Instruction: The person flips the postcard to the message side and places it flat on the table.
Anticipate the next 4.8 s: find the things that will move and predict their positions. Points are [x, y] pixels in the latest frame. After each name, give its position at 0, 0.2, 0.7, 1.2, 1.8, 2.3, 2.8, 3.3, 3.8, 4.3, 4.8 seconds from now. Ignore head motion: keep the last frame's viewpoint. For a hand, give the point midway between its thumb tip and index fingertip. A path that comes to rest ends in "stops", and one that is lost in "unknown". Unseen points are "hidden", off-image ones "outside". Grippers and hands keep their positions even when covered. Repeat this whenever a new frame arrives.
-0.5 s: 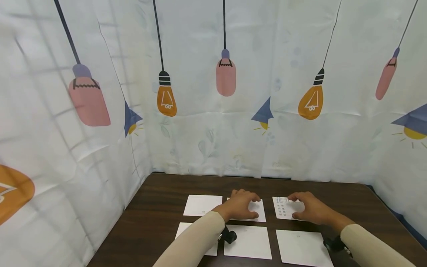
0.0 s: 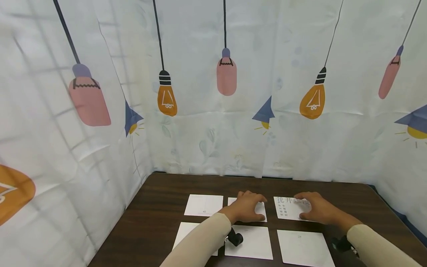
left hand: [261, 213] [263, 213] [268, 213] [271, 212] [272, 211] [272, 208] [272, 206] [272, 205] [272, 203] [268, 208] [268, 206]
right hand: [292, 211] [294, 209] [303, 209] [304, 210] [300, 211] [300, 210] [301, 211] [303, 205] [306, 206] [305, 210] [305, 210]

